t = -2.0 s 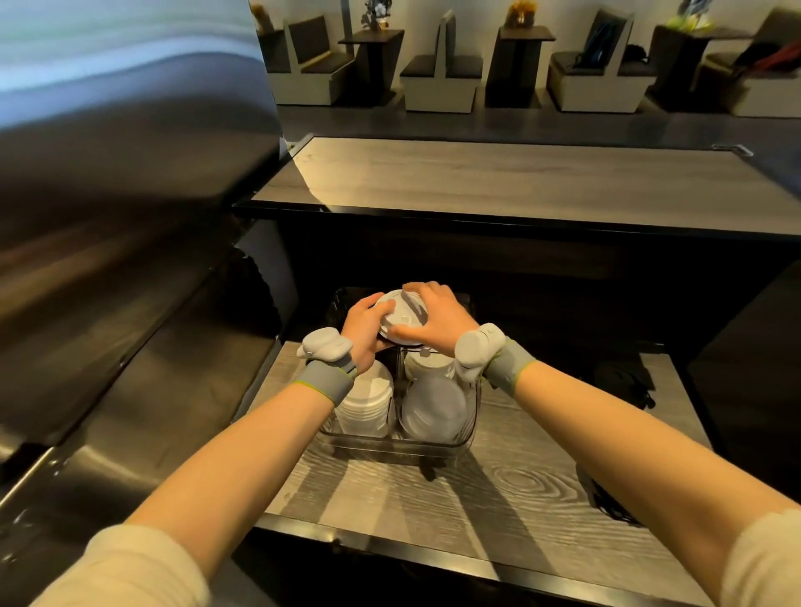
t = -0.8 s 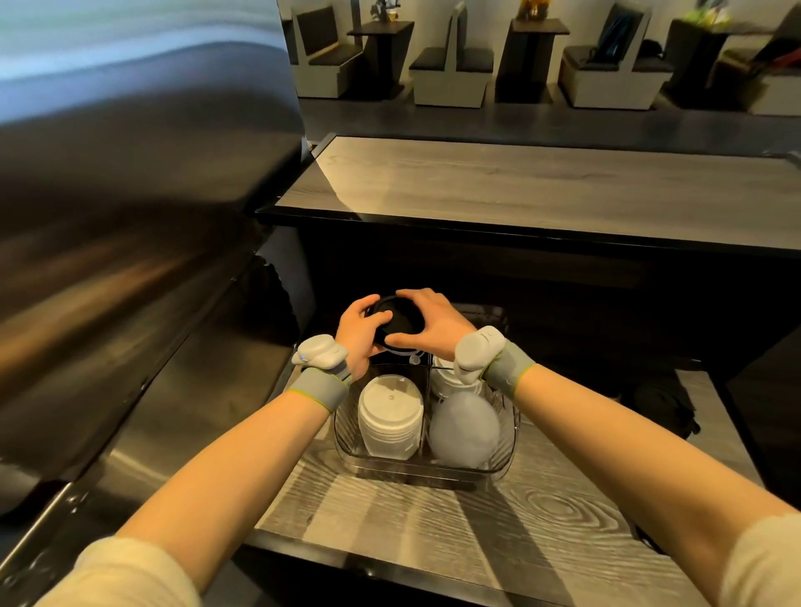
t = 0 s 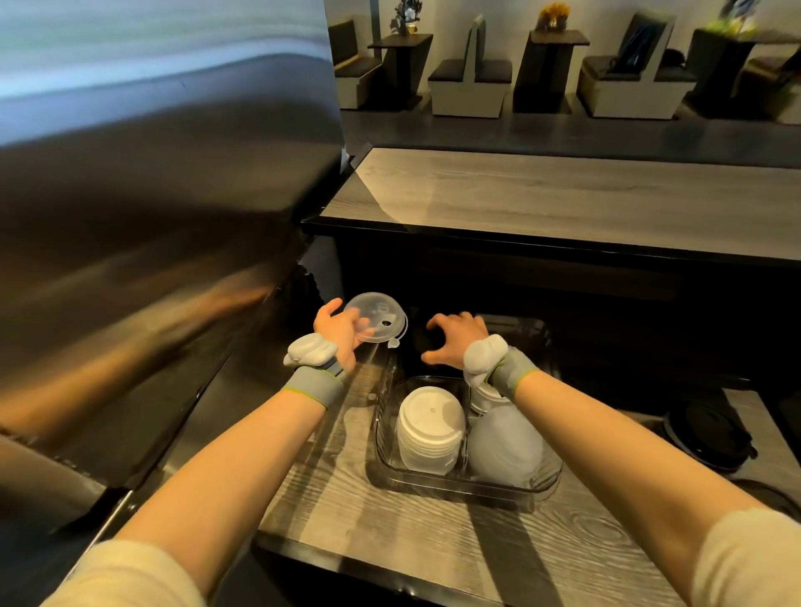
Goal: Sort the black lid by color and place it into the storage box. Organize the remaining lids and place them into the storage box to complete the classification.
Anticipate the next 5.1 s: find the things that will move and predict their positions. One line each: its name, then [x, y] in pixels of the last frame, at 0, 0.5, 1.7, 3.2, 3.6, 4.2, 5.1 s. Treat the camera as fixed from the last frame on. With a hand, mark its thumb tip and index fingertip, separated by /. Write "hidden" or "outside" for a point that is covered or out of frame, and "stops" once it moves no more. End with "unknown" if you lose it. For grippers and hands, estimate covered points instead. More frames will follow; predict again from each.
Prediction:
black cup lid: [431, 342] hidden hidden [456, 362] hidden hidden hidden
translucent cup lid: [377, 317] [423, 325] [505, 437] stops
stack of mixed black and white lids: [708, 433] [708, 433] [708, 433] [664, 409] [617, 386] [517, 343] [421, 334]
left hand: [354, 315]/[347, 306] [406, 319]/[395, 303] [534, 345]/[535, 345] [683, 375]/[657, 386] [620, 352]/[628, 368] [493, 292]/[525, 322] [402, 287]/[441, 323]
right hand: [423, 355]/[430, 324] [417, 328]/[426, 294] [602, 381]/[599, 374] [674, 367]/[664, 387] [622, 340]/[616, 323] [496, 314]/[507, 282] [416, 301]/[432, 277]

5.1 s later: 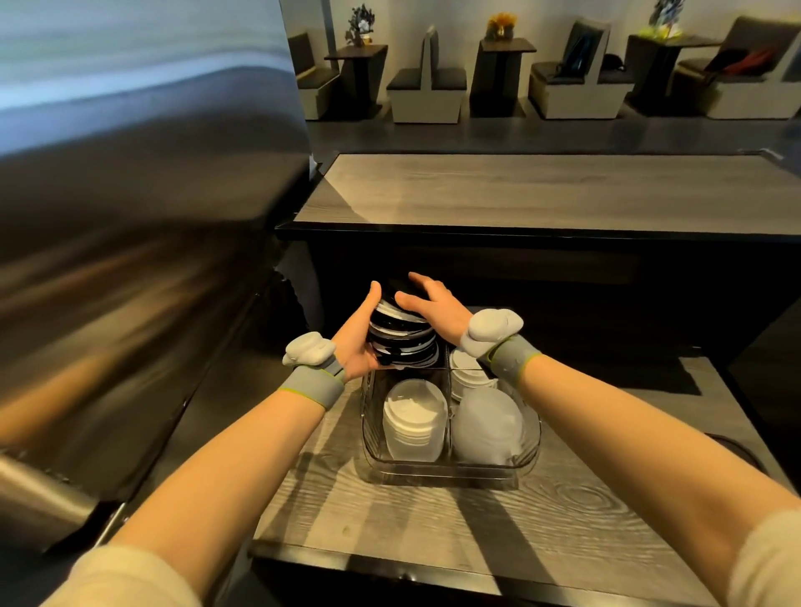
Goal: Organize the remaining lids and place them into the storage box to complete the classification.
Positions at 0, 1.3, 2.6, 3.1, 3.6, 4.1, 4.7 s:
stack of mixed black and white lids: [402, 328] [354, 308] [407, 322] [412, 325] [378, 323] [349, 317] [384, 319]
black cup lid: [400, 288] [401, 328] hidden hidden hidden hidden hidden
white cup lid: hidden [345, 289] [471, 354] [471, 354] [471, 354] [471, 354] hidden
black cup lid: hidden hidden [395, 304] [403, 300] [407, 272] [405, 346] hidden
white cup lid: hidden hidden hidden hidden [374, 308] [347, 305] [383, 295]
left hand: [380, 284]/[420, 316] [331, 306]/[345, 301] [384, 312]/[377, 307] [374, 295]/[384, 304] [351, 316]/[358, 309] [326, 310]/[329, 307] [358, 291]/[366, 295]
right hand: [394, 296]/[408, 273] [405, 319]/[405, 303] [461, 354]/[475, 328] [391, 305]/[406, 269] [405, 256]/[411, 259] [395, 347]/[407, 326] [372, 302]/[386, 277]

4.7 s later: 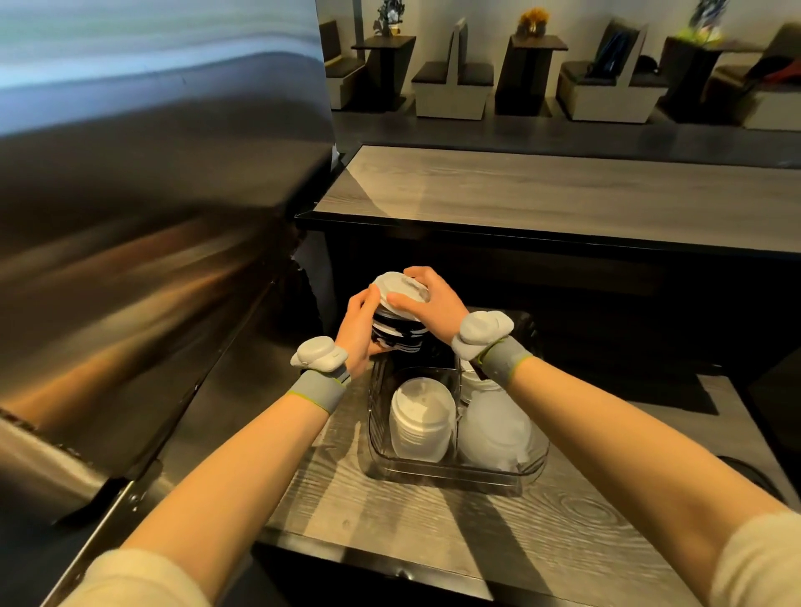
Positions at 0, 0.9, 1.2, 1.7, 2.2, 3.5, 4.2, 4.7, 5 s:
stack of mixed black and white lids: [399, 317] [426, 326] [440, 327] [463, 329] [452, 334] [382, 311] [404, 316] [461, 332] [475, 328]
white cup lid: [399, 292] [491, 359] [491, 359] [491, 359] [491, 359] [491, 359] hidden hidden hidden
translucent cup lid: hidden [424, 311] [438, 306] [490, 302] [495, 416] [497, 425] stops
black cup lid: hidden hidden hidden [463, 317] [453, 321] [435, 307] hidden hidden hidden
white cup lid: hidden hidden hidden hidden hidden [383, 300] [405, 303] [469, 318] [508, 311]
left hand: [374, 286]/[381, 290] [407, 314]/[406, 300] [424, 302]/[425, 293] [441, 314]/[444, 293] [429, 322]/[432, 302] [353, 309]/[360, 287] [383, 304]/[392, 285] [444, 305]/[441, 295] [448, 316]/[448, 300]
right hand: [388, 298]/[403, 274] [463, 308]/[470, 290] [428, 315]/[436, 286] [489, 293]/[489, 289] [503, 443]/[493, 396] [431, 310]/[442, 288] [398, 311]/[410, 282] [457, 309]/[469, 294] [503, 297]/[502, 295]

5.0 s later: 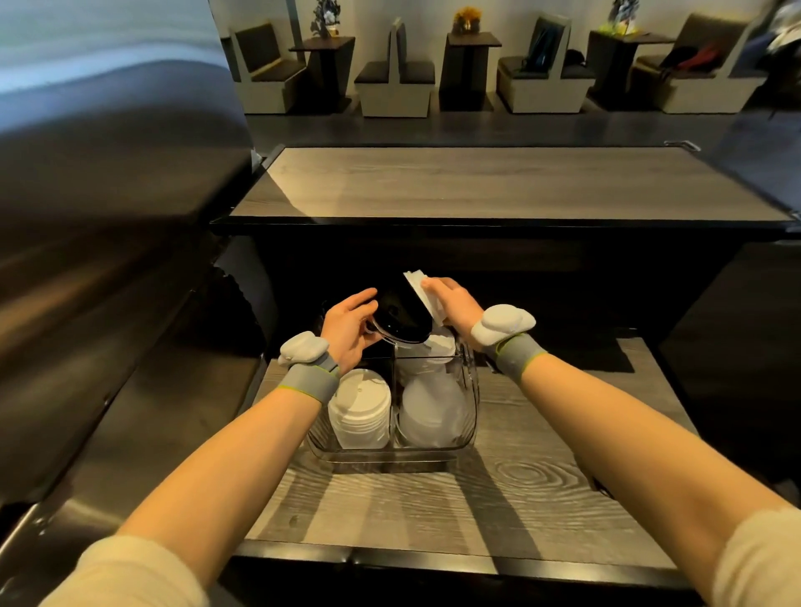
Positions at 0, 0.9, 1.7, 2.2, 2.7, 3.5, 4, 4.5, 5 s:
stack of mixed black and white lids: [644, 433] [644, 433] [644, 433] [644, 433] [644, 433] [644, 433] [644, 433] [649, 439] [632, 400]
white cup lid: [425, 297] [430, 341] stops
black cup lid: [399, 312] [396, 312] [376, 331] [354, 327] stops
translucent cup lid: hidden [382, 332] [329, 284] [319, 301] [402, 334] [434, 404] stops
left hand: [372, 307]/[374, 292] [373, 295]/[368, 288] [301, 289]/[298, 277] [292, 299]/[293, 290] [380, 326]/[385, 313] [419, 361]/[411, 359] [576, 402]/[562, 411] [638, 417]/[638, 442] [624, 379]/[624, 400]
right hand: [422, 284]/[425, 283] [381, 315]/[393, 284] [368, 341]/[370, 311] [344, 333]/[352, 294] [392, 352]/[409, 302] [499, 351]/[505, 344] [612, 397]/[626, 412] [616, 411]/[618, 425] [605, 365]/[600, 392]

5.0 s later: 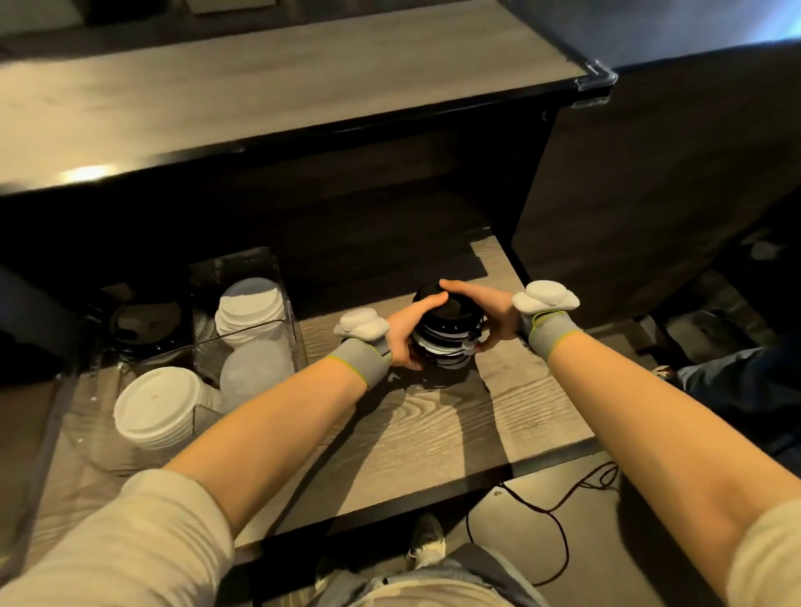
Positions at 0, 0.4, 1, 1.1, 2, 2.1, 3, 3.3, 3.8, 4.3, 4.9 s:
stack of mixed black and white lids: [447, 327] [363, 289] [148, 307] [122, 313] [59, 324] [27, 324] outside outside outside outside outside
black cup lid: hidden hidden [181, 272] [161, 271] [132, 229] [176, 261] hidden hidden hidden hidden hidden
white cup lid with sip opening: hidden hidden hidden hidden [126, 285] [92, 289] [56, 307] [57, 290] [98, 280] [172, 389] [177, 390]
black cup lid: hidden hidden hidden hidden hidden hidden hidden hidden [26, 314] [10, 312] [31, 299]
left hand: [452, 299]/[457, 320] [365, 253]/[380, 277] [165, 261]/[201, 272] [117, 255]/[183, 269] [78, 304]/[107, 297] [45, 307]/[81, 298] [13, 321]/[23, 318] outside/[42, 300] outside/[22, 332] outside/[8, 329] outside/[49, 301]
right hand: [437, 287]/[441, 314] [363, 240]/[371, 269] [163, 299]/[155, 244] [131, 292]/[137, 240] [109, 226]/[146, 213] [133, 242]/[185, 228] [5, 340]/[11, 277] outside/[4, 264] [42, 299]/[56, 267] [149, 429]/[148, 385] outside/[23, 252]

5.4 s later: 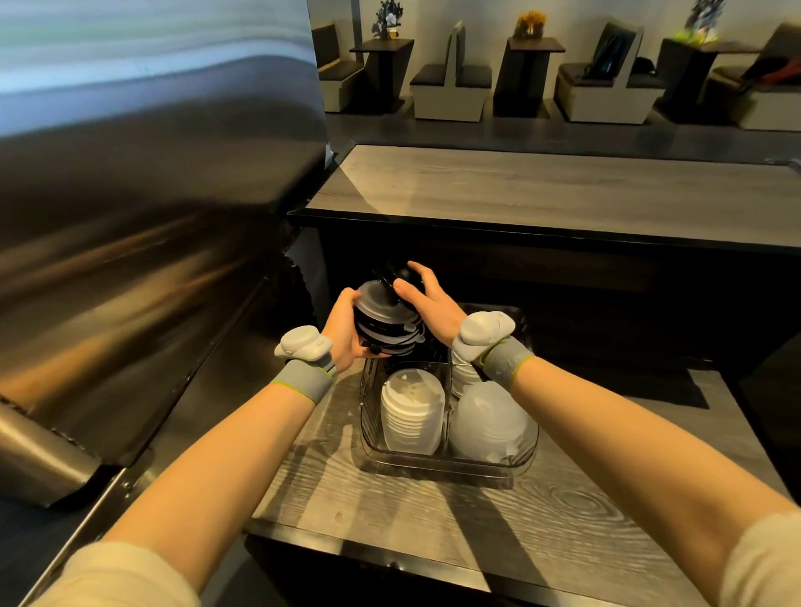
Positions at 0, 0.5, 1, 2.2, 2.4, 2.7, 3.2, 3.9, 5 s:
stack of mixed black and white lids: [388, 319] [386, 315] [359, 304] [412, 311] [437, 312] [479, 324] [480, 317] [465, 318] [378, 290]
black cup lid: [403, 283] [410, 276] [416, 316] hidden hidden hidden hidden hidden hidden
translucent cup lid: [382, 303] [384, 307] [355, 297] [407, 296] [442, 286] [485, 305] [533, 293] [495, 414] [495, 414]
black cup lid: hidden hidden hidden hidden hidden hidden [481, 308] [466, 308] [431, 322]
left hand: [360, 291]/[390, 301] [373, 300]/[380, 298] [334, 301]/[343, 289] [375, 287]/[406, 297] [408, 285]/[427, 296] [451, 293]/[471, 302] [455, 295]/[469, 296] [441, 294]/[453, 296] [350, 273]/[352, 269]
right hand: [394, 284]/[407, 263] [407, 274]/[413, 261] [402, 323]/[423, 297] [403, 310]/[415, 266] [450, 293]/[456, 269] [491, 303]/[506, 298] [538, 299]/[550, 314] [501, 354]/[526, 354] [419, 324]/[432, 307]

